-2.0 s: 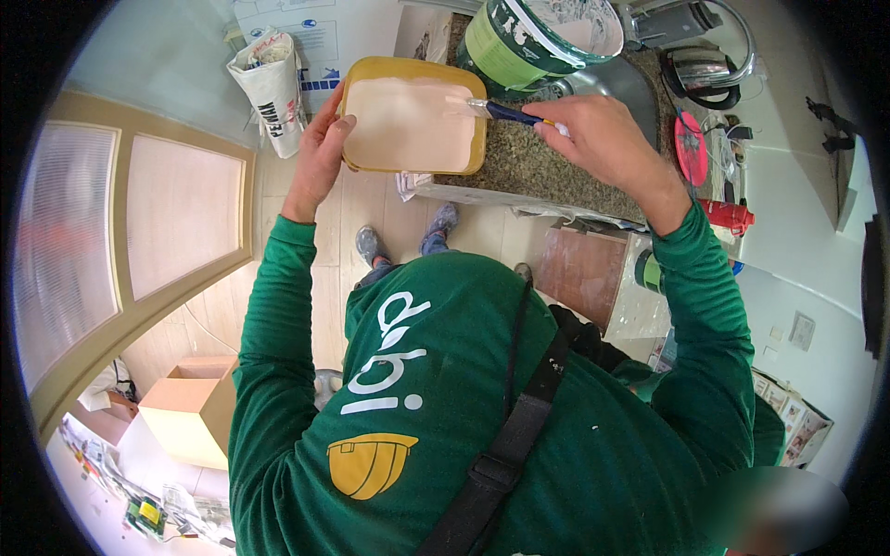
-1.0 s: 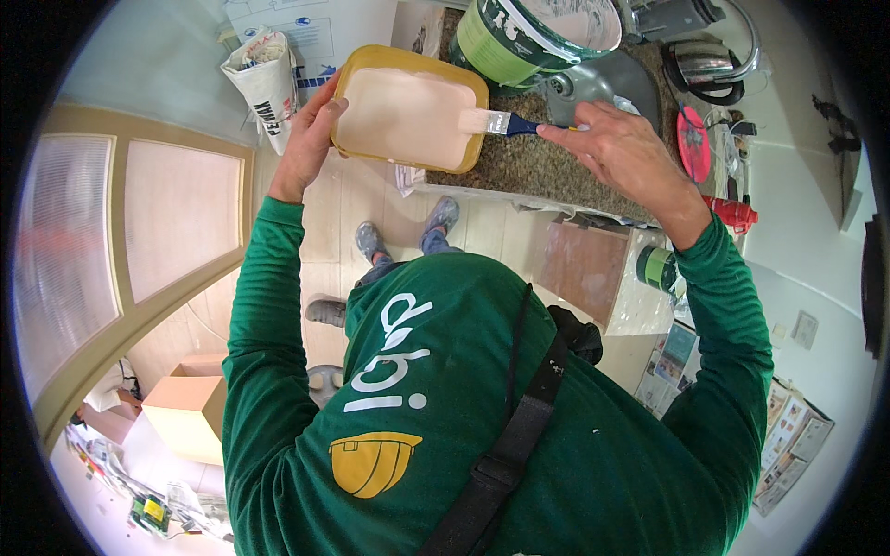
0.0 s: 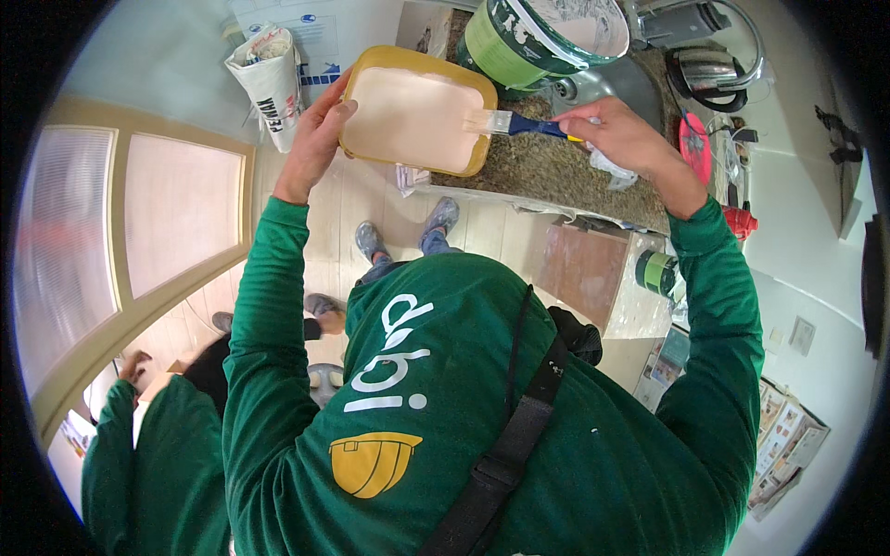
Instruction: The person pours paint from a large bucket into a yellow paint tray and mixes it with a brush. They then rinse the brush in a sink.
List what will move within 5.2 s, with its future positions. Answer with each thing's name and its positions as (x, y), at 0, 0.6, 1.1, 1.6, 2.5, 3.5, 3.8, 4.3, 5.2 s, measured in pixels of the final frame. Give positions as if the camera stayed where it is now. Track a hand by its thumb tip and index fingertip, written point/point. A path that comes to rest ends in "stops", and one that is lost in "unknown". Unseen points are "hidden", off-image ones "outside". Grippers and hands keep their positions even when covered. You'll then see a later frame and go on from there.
blue-handled paintbrush: (521, 125) (541, 129) (556, 115) (506, 123) (473, 136) (469, 127) (482, 153) (480, 146) (478, 140)
crumpled white tissue: (612, 168) (636, 169) (653, 167) hidden hidden hidden hidden hidden hidden
left hand: (351, 101)/(359, 73) (354, 102)/(360, 70) (357, 104)/(361, 71) (374, 109)/(370, 69) (371, 116)/(365, 78) stops
right hand: (561, 126)/(555, 123) (586, 130)/(583, 126) (607, 124)/(595, 117) (532, 112)/(538, 113) (504, 126)/(503, 121) (502, 122)/(500, 117) (513, 145)/(509, 140) (509, 140)/(506, 135) (505, 142)/(513, 138)

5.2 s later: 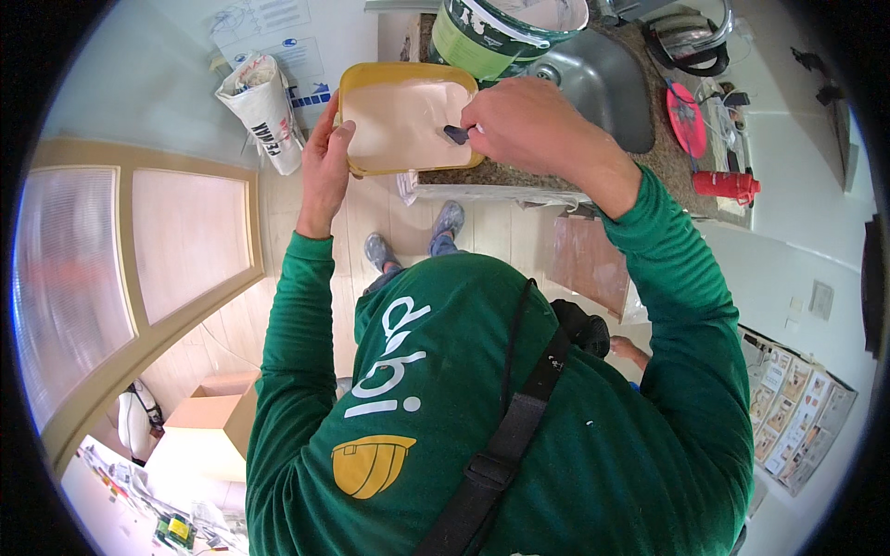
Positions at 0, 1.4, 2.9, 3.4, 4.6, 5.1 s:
blue-handled paintbrush: (456, 133) (444, 96) (482, 100) (503, 112) (499, 99) (510, 121)
crumpled white tissue: hidden hidden hidden (594, 144) hidden (610, 104)
right hand: (482, 131)/(491, 127) (470, 100)/(474, 96) (513, 104)/(512, 99) (538, 105)/(534, 101) (548, 114)/(533, 92) (567, 142)/(542, 129)

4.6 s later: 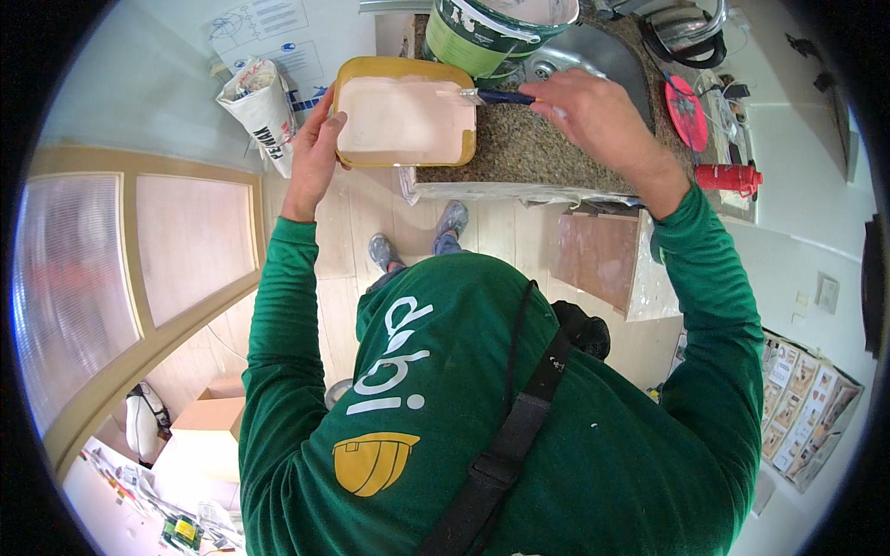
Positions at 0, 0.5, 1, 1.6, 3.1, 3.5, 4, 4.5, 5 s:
blue-handled paintbrush: (492, 96) (504, 117) (517, 117) (524, 106) (541, 117) (516, 118) (508, 104) (519, 112) (580, 128)
crumpled white tissue: hidden (604, 97) (618, 96) hidden (620, 163) (591, 163) (591, 167) (592, 171) (626, 196)
left hand: (338, 114)/(336, 88) (335, 113)/(337, 89) (335, 110)/(337, 90) (335, 111)/(333, 90) (336, 113)/(336, 92) (338, 109)/(336, 90) (338, 112)/(336, 92) (346, 123)/(340, 93) (338, 142)/(336, 109)
right hand: (542, 109)/(526, 88) (562, 136)/(536, 124) (579, 135)/(553, 119) (584, 128)/(566, 105) (589, 122)/(580, 122) (557, 125)/(553, 120) (558, 123)/(552, 105) (568, 131)/(560, 122) (618, 155)/(606, 146)

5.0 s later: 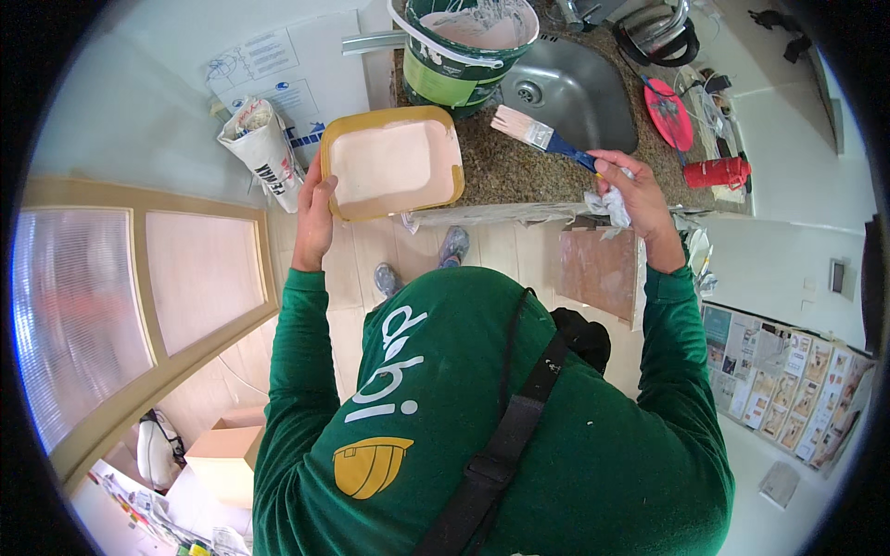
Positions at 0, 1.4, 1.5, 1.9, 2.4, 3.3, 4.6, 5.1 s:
yellow paint tray: (392, 163) (458, 162) (459, 162) (468, 159) (473, 151) (478, 150) (465, 156) (466, 156)
blue-handled paintbrush: (556, 143) (612, 104) (613, 96) (612, 93) (594, 95) (523, 164) (470, 128) (512, 162)
crumpled white tissue: (608, 204) (646, 156) (647, 148) (646, 144) (654, 135) hidden hidden hidden
left hand: (330, 178)/(326, 147) (409, 164)/(401, 157) (412, 169)/(402, 162) (420, 164)/(409, 155) (424, 161)/(410, 156) (431, 170)/(419, 152) (419, 174)/(414, 164) (416, 172)/(409, 166)
right hand: (596, 165)/(585, 157) (642, 124)/(632, 118) (642, 116)/(632, 110) (639, 114)/(630, 107) (632, 112)/(620, 100) (544, 157)/(539, 152) (494, 134)/(488, 126) (534, 156)/(534, 153)

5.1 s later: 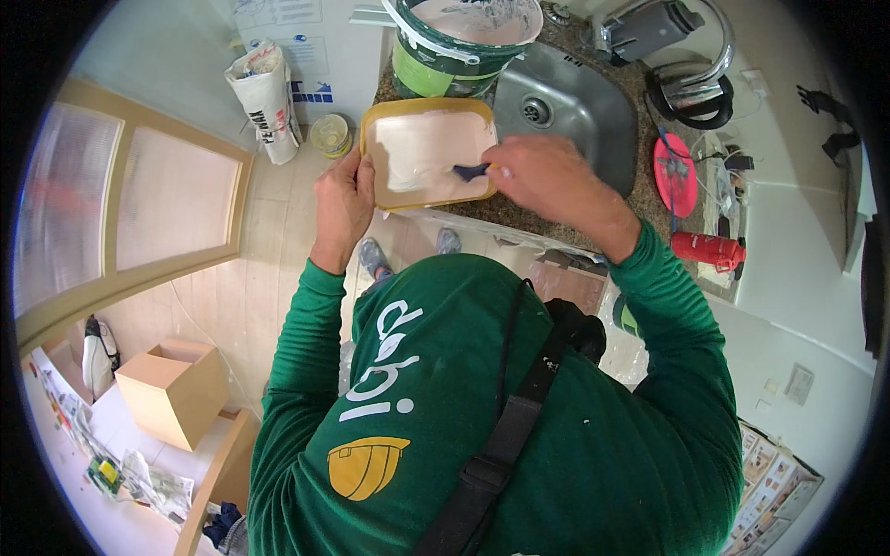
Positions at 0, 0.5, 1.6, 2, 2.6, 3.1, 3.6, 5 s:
blue-handled paintbrush: (469, 171) (476, 139) (487, 138) (513, 143) (534, 141) (503, 134) (519, 151) (535, 135)
crumpled white tissue: hidden hidden (589, 179) (599, 172) (619, 171) (617, 150) (614, 128) (613, 182)
left hand: (368, 157)/(367, 150) (366, 154)/(367, 151) (360, 141)/(360, 121) (354, 139)/(355, 123) (358, 140)/(359, 123) (354, 135)/(355, 123) (350, 126)/(353, 120) (349, 137)/(349, 127)
right hand: (494, 172)/(497, 169) (499, 136)/(503, 132) (519, 133)/(520, 129) (554, 132)/(552, 130) (576, 130)/(574, 127) (554, 149)/(537, 131) (587, 172)/(552, 159) (582, 148)/(570, 134)

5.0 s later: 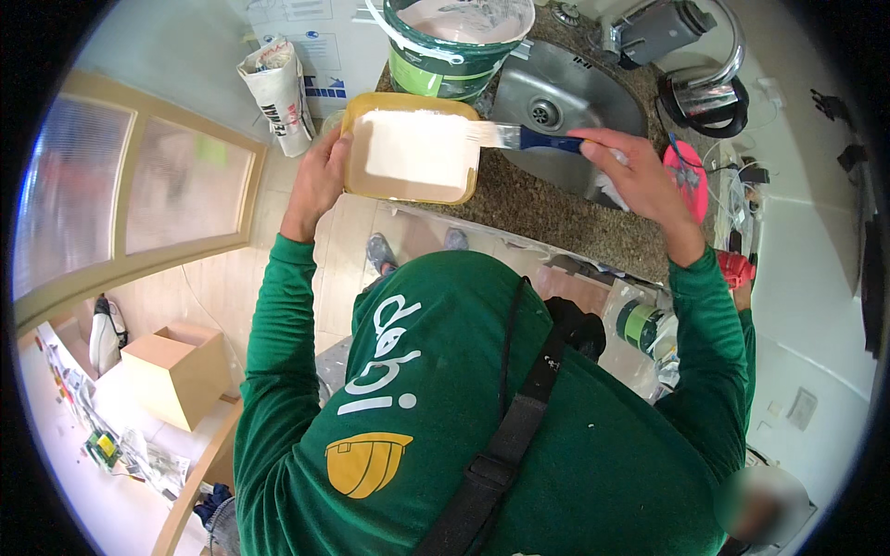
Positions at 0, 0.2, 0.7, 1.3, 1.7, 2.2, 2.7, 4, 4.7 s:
blue-handled paintbrush: (531, 138) (514, 153) (601, 153) (588, 159) (560, 152) (564, 149) (575, 138) (563, 146) (567, 147)
crumpled white tissue: (612, 189) (588, 202) hidden hidden hidden hidden hidden hidden hidden
left hand: (347, 135)/(349, 125) (341, 134)/(337, 120) (605, 82)/(603, 55) (625, 75)/(634, 48) (488, 119)/(505, 87) (339, 167)/(341, 131) (320, 175)/(327, 143) (342, 163)/(345, 135) (342, 158)/(345, 134)
right hand: (580, 152)/(569, 138) (562, 160)/(552, 159) (615, 172)/(616, 163) (596, 177)/(596, 167) (568, 172)/(567, 172) (571, 166)/(567, 160) (577, 148)/(577, 143) (582, 147)/(583, 150) (586, 147)/(586, 150)

